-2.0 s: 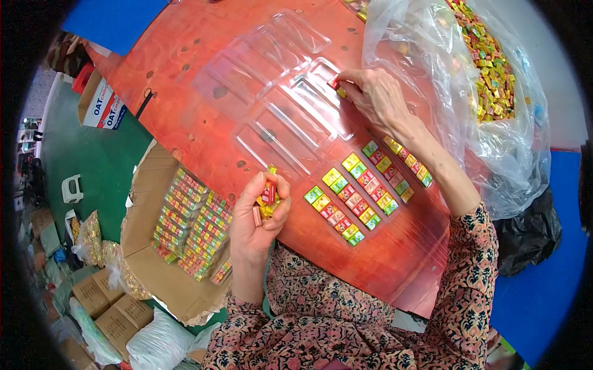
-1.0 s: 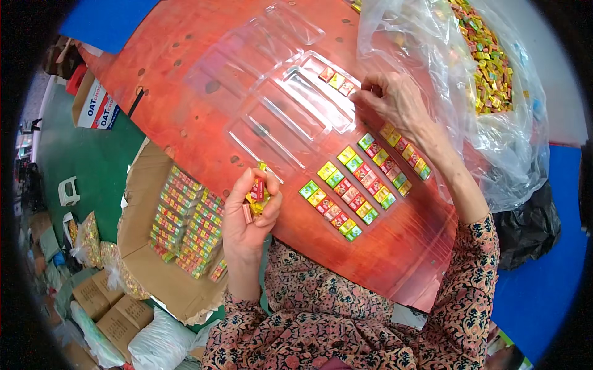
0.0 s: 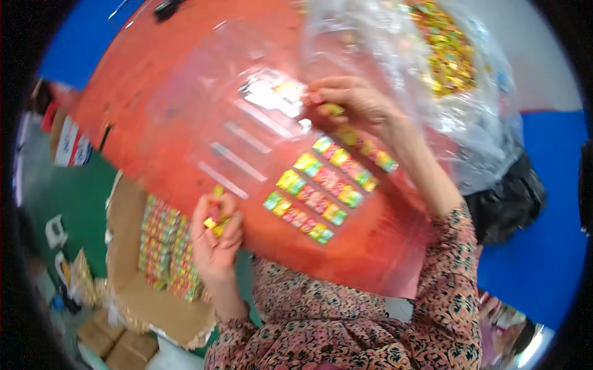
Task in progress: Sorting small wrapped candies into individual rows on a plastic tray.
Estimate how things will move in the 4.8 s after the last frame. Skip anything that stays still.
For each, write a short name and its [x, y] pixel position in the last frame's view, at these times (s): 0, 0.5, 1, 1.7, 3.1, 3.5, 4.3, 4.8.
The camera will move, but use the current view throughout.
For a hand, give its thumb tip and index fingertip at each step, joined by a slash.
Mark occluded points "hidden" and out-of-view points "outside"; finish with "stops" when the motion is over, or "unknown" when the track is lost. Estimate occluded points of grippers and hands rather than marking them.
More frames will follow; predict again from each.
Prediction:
handful of wrapped candies: [216, 217] [187, 227] [196, 221] [199, 226] [199, 228] [200, 227] [193, 229] [198, 223]
red wrapped candy: [315, 98] hidden hidden hidden [303, 102] [306, 101] [436, 71] hidden
yellow wrapped candy: [332, 109] hidden hidden hidden hidden hidden [441, 99] hidden
left hand: [199, 198]/[213, 198] [167, 212]/[180, 210] [178, 210]/[189, 209] [183, 210]/[196, 211] [180, 211]/[194, 210] [180, 211]/[193, 210] [176, 211]/[188, 208] [174, 211]/[187, 208]
right hand: [317, 92]/[307, 95] [445, 46]/[445, 50] [455, 49]/[459, 48] [266, 74]/[271, 70] [309, 102]/[307, 89] [315, 102]/[308, 94] [448, 57]/[435, 61] [438, 65]/[439, 62]

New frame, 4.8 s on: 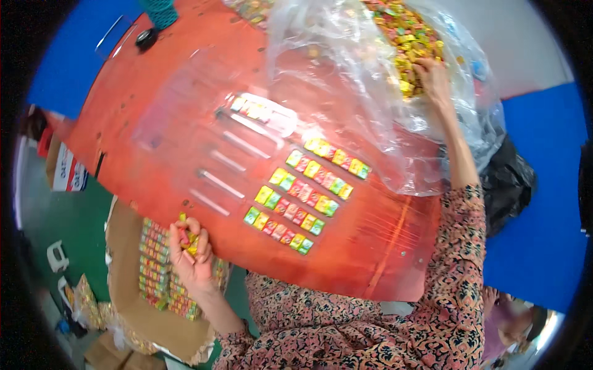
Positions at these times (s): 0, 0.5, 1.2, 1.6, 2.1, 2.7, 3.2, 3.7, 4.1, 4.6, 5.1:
handful of wrapped candies: [188, 240] [190, 240] [191, 241] [193, 240] [192, 240] [193, 240] [192, 240] [194, 239] [193, 239] [200, 233] [213, 232]
red wrapped candy: hidden hidden hidden hidden hidden hidden hidden [257, 102] [250, 100] [209, 170] [207, 208]
left hand: [167, 230]/[177, 227] [172, 228]/[186, 226] [174, 227]/[186, 225] [174, 227]/[186, 225] [175, 227]/[187, 225] [176, 226]/[187, 224] [175, 227]/[186, 224] [176, 225]/[188, 223] [175, 226]/[189, 224] [181, 214]/[200, 213] [196, 207]/[215, 205]
right hand: [409, 65]/[411, 62] [410, 58]/[409, 57] [289, 126]/[283, 118] [287, 122]/[281, 115] [287, 123]/[278, 116] [253, 108]/[236, 102] [246, 89]/[243, 97] [256, 92]/[251, 95] [251, 87]/[241, 93] [209, 163]/[209, 163] [201, 202]/[207, 205]

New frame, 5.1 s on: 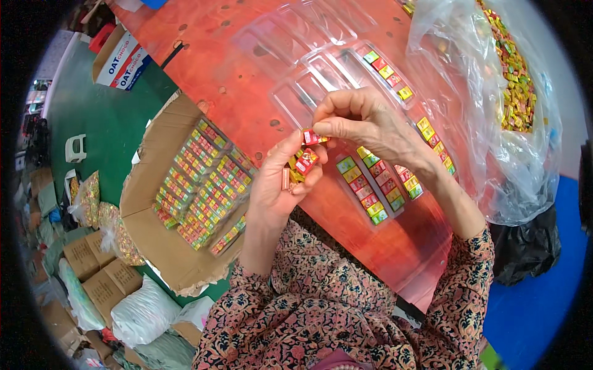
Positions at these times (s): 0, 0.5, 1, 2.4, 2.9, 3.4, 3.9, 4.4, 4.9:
handful of wrapped candies: [299, 166] [305, 165] [289, 166] [287, 162] stops
red wrapped candy: [311, 138] [311, 139] [296, 140] stops
left hand: [292, 131]/[315, 138] [292, 131]/[315, 138] [274, 134]/[294, 141] stops
right hand: [318, 128]/[319, 134] [320, 127]/[323, 128] [311, 110]/[307, 125] [366, 47]/[369, 40] [367, 46]/[372, 45] [399, 61]/[400, 55] [408, 92]/[412, 87] [407, 96]/[410, 90] [409, 96]/[412, 96]

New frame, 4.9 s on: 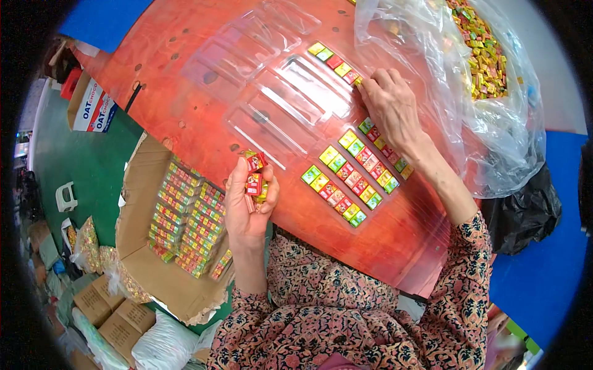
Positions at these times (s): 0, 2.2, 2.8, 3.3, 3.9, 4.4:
handful of wrapped candies: [255, 182] [256, 183] [261, 183] [262, 186] [254, 191] [245, 191]
red wrapped candy: [256, 162] [258, 162] [312, 89] [304, 89] stops
right hand: [366, 89]/[369, 87] [311, 116]/[309, 108] [320, 83]/[319, 77] [314, 82]/[315, 75] [264, 149]/[259, 141] [289, 111]/[289, 105]

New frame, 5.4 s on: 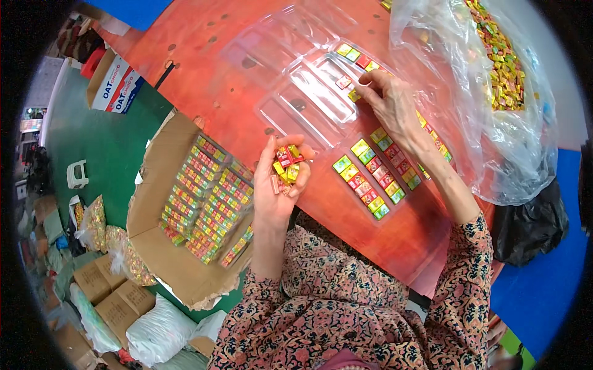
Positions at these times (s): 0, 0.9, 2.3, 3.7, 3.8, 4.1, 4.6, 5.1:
handful of wrapped candies: [286, 166] [287, 167] [296, 165] [289, 179] [289, 178] [292, 177] [298, 173] [299, 174]
green wrapped candy: hidden hidden hidden hidden hidden [457, 59] [359, 97] [360, 96]
left hand: [267, 140]/[297, 138] [268, 142]/[298, 140] [273, 142]/[297, 148] [271, 157]/[285, 158] [273, 157]/[287, 157] [277, 156]/[290, 153] [285, 151]/[298, 148] [286, 151]/[300, 148]
right hand: [361, 87]/[364, 85] [364, 91]/[363, 86] [304, 149]/[296, 138] [493, 49]/[498, 47] [496, 48]/[500, 46] [459, 65]/[461, 55] [361, 103]/[368, 93] [362, 102]/[369, 95]

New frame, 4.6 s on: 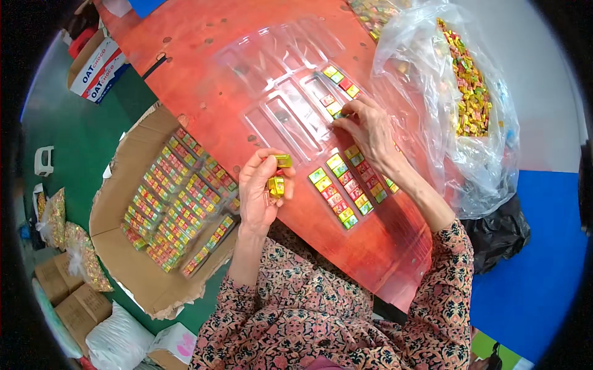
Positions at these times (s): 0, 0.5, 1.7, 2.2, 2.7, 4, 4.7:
handful of wrapped candies: [277, 180] [278, 182] [269, 181] [263, 188] [268, 180] stops
red wrapped candy: hidden hidden [268, 165] hidden hidden [341, 111] [344, 115]
left hand: [267, 158]/[279, 156] [268, 158]/[281, 157] [251, 149]/[279, 153] [238, 151]/[271, 149] [240, 148]/[279, 155] [251, 150]/[283, 153] [250, 151]/[281, 154]
right hand: [339, 122]/[346, 113] [339, 121]/[347, 115] [287, 167]/[286, 158] [280, 179]/[276, 166] [297, 148]/[295, 140] [351, 115]/[353, 109] [352, 122]/[342, 108]

